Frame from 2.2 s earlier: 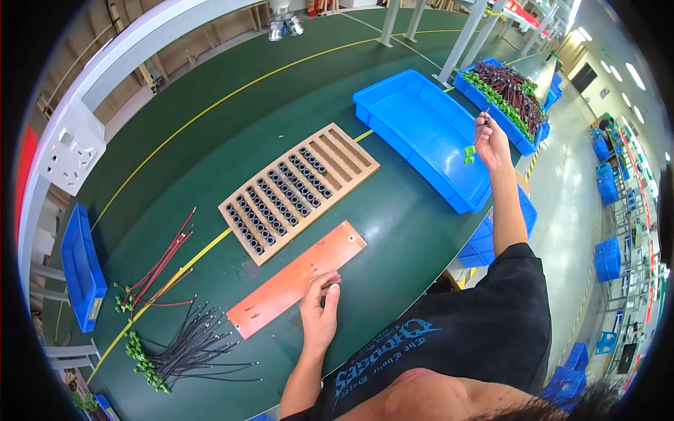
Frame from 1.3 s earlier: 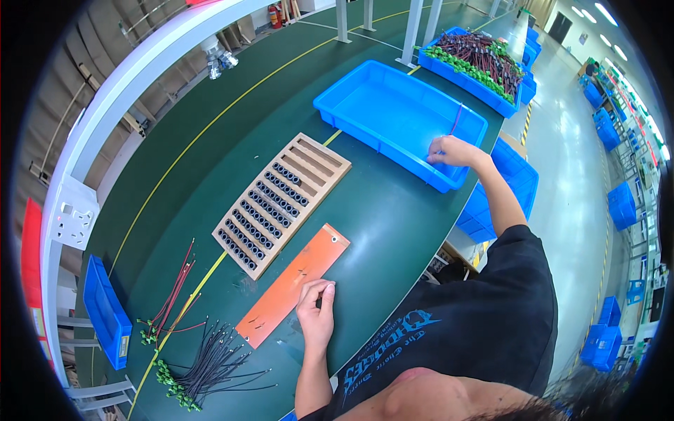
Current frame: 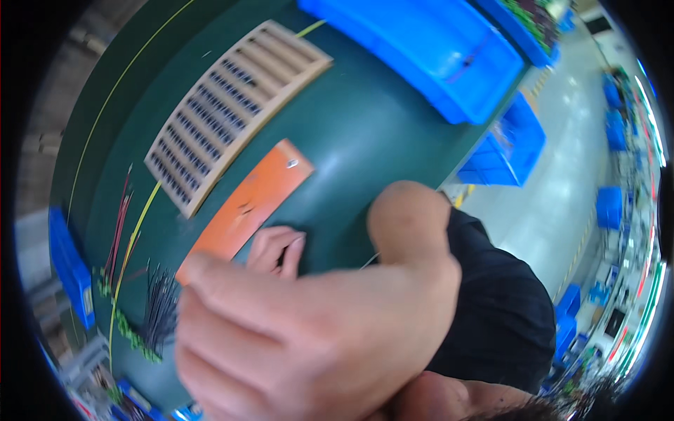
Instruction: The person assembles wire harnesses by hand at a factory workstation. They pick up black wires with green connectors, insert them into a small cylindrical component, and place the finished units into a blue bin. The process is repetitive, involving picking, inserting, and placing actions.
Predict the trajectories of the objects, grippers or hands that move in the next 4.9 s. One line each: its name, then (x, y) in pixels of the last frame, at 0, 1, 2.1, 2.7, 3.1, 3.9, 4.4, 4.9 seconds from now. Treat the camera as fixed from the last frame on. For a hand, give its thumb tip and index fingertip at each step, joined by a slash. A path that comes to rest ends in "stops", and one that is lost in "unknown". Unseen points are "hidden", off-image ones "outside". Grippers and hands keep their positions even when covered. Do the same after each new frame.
left hand: (298, 240)/(299, 235) (316, 236)/(312, 235) (154, 301)/(150, 297) (140, 298)/(138, 297) (135, 294)/(132, 289) (131, 286)/(126, 280) (127, 274)/(124, 277) (137, 278)/(134, 272)
right hand: (252, 334)/(238, 321) (221, 103)/(214, 92) (238, 71)/(240, 65) (248, 85)/(247, 81) (251, 85)/(249, 86) (259, 87)/(260, 84) (260, 83)/(270, 74) (264, 75)/(269, 65)

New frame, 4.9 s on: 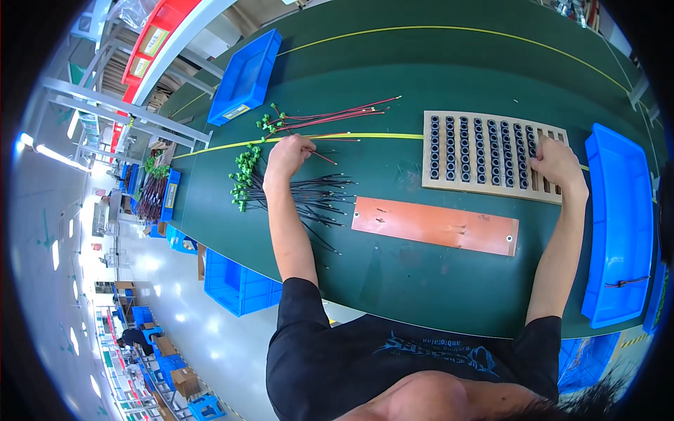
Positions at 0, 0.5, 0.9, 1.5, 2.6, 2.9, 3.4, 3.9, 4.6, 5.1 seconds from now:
red and black wire pair with green connectors: (300, 147) (309, 139) (241, 139) (227, 115) (408, 205) (424, 207) (430, 207) (424, 209) (436, 214) (469, 197)
black cylindrical ferrite core: hidden hidden (539, 143) (521, 130) (495, 215) (496, 218) (495, 208) (483, 208) (481, 209) (516, 197)
left hand: (308, 153)/(311, 149) (306, 146)/(305, 144) (231, 128)/(232, 126) (202, 93)/(203, 89) (454, 210)/(452, 209) (460, 211)/(460, 209) (458, 214)/(457, 213) (448, 210)/(447, 211) (453, 215)/(453, 213) (433, 201)/(437, 198)
right hand: (536, 161)/(543, 158) (538, 160)/(544, 156) (542, 147)/(548, 141) (523, 138)/(522, 126) (492, 219)/(500, 201) (494, 223)/(498, 205) (496, 213)/(495, 195) (490, 213)/(485, 201) (484, 215)/(481, 204) (516, 204)/(513, 192)

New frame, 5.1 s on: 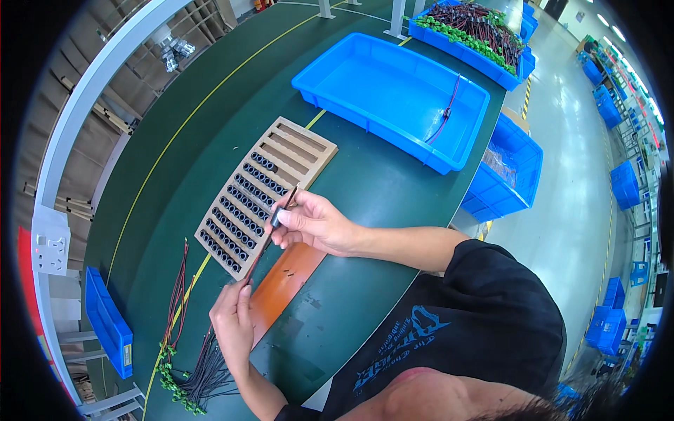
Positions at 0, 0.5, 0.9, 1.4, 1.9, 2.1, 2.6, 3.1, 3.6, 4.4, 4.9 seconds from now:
red and black wire pair with green connectors: (258, 258) (274, 249) (281, 254) (278, 268) (275, 276) (267, 291) (270, 286) (266, 288) stops
black cylindrical ferrite core: (278, 217) (271, 265) (280, 251) (273, 275) (271, 283) (260, 300) (265, 294) (270, 283) (267, 284) (267, 293) (267, 295)
left hand: (248, 287)/(250, 281) (268, 299)/(265, 292) (268, 312)/(261, 303) (267, 328)/(247, 310) (258, 330)/(248, 319) (242, 334)/(235, 325) (242, 329)/(240, 321) (255, 332)/(242, 323) (251, 331)/(246, 324) (251, 336)/(245, 330) (246, 338)/(242, 333)
right hand: (282, 222)/(274, 216) (276, 255)/(263, 257) (283, 246)/(272, 244) (276, 277)/(265, 274) (273, 286)/(263, 282) (263, 301)/(252, 299) (266, 295)/(257, 292) (270, 281)/(263, 277) (269, 283)/(261, 279) (268, 294)/(259, 291) (269, 296)/(258, 293)

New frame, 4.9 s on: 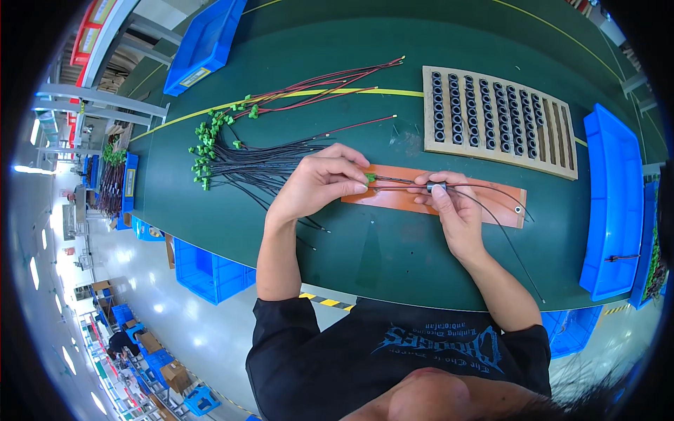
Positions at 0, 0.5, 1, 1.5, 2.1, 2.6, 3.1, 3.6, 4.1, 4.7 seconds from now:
red and black wire pair with green connectors: (440, 186) (442, 186) (440, 189) (441, 191) (425, 188) (411, 173) (423, 178) (419, 181) (449, 178) (454, 190)
black cylindrical ferrite core: (436, 187) (435, 186) (432, 190) (431, 191) (423, 192) (420, 193) (416, 191) (438, 186) (461, 182) (457, 186)
left hand: (360, 189)/(364, 180) (363, 194)/(374, 160) (362, 192)/(371, 162) (355, 180)/(364, 160) (401, 219)/(425, 208) (338, 134)/(351, 117) (408, 156)/(414, 146) (422, 167)/(423, 157) (434, 177)/(428, 169) (442, 194)/(441, 192)
right hand: (436, 190)/(431, 177) (434, 191)/(428, 174) (432, 194)/(425, 182) (430, 194)/(423, 187) (415, 193)/(416, 176) (411, 191)/(410, 185) (414, 190)/(411, 182) (438, 202)/(441, 185) (461, 185)/(456, 171) (463, 188)/(470, 189)

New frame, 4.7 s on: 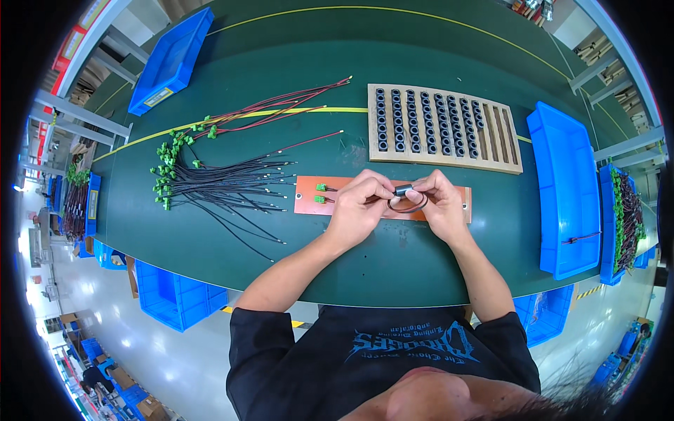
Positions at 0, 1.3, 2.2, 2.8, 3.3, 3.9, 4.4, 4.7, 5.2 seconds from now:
black cylindrical ferrite core: (403, 191) (395, 196) (413, 196) (391, 201) (397, 200) (398, 199) (400, 199) (396, 202) (403, 201)
left hand: (389, 200)/(388, 197) (389, 206)/(389, 190) (410, 192)/(412, 192) (392, 210)/(394, 186) (390, 206)/(390, 194) (393, 204)/(400, 193) (393, 204)/(394, 193) (390, 206)/(388, 189) (426, 194)/(432, 180)
right hand: (409, 192)/(416, 192) (446, 178)/(441, 177) (428, 191)/(425, 194) (432, 200)/(439, 204) (444, 195)/(452, 202) stops

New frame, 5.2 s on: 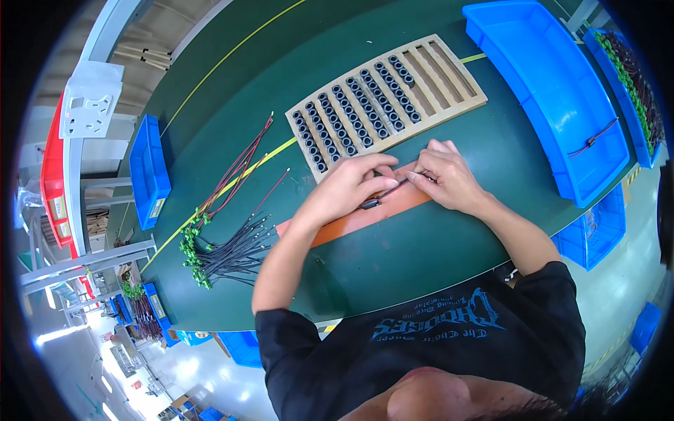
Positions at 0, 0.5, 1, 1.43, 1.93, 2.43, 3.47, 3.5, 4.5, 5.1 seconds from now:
red and black wire pair with green connectors: (373, 201) (391, 192) (372, 188) (352, 155) (450, 146) (624, 133) (587, 152) (585, 147) (593, 158) (593, 158)
black cylindrical ferrite core: (370, 203) hidden hidden hidden hidden (624, 132) (585, 152) (582, 149) (593, 158) (593, 158)
red wire with green connector: (271, 192) (271, 192) (271, 192) (271, 192) (271, 192) (271, 192) (271, 192) (271, 192) (249, 197) (233, 230)
left hand: (388, 186)/(391, 166) (409, 192)/(407, 191) (370, 187)/(377, 188) (350, 143)/(365, 155) (391, 133)/(410, 136) (526, 189)/(548, 152) (427, 250)/(435, 243) (427, 251)/(434, 244) (253, 188)/(259, 175) (247, 226)/(245, 218)
right hand: (414, 177)/(424, 178) (417, 186)/(428, 187) (398, 164)/(407, 166) (367, 53)/(354, 68) (406, 16)/(392, 34) unknown

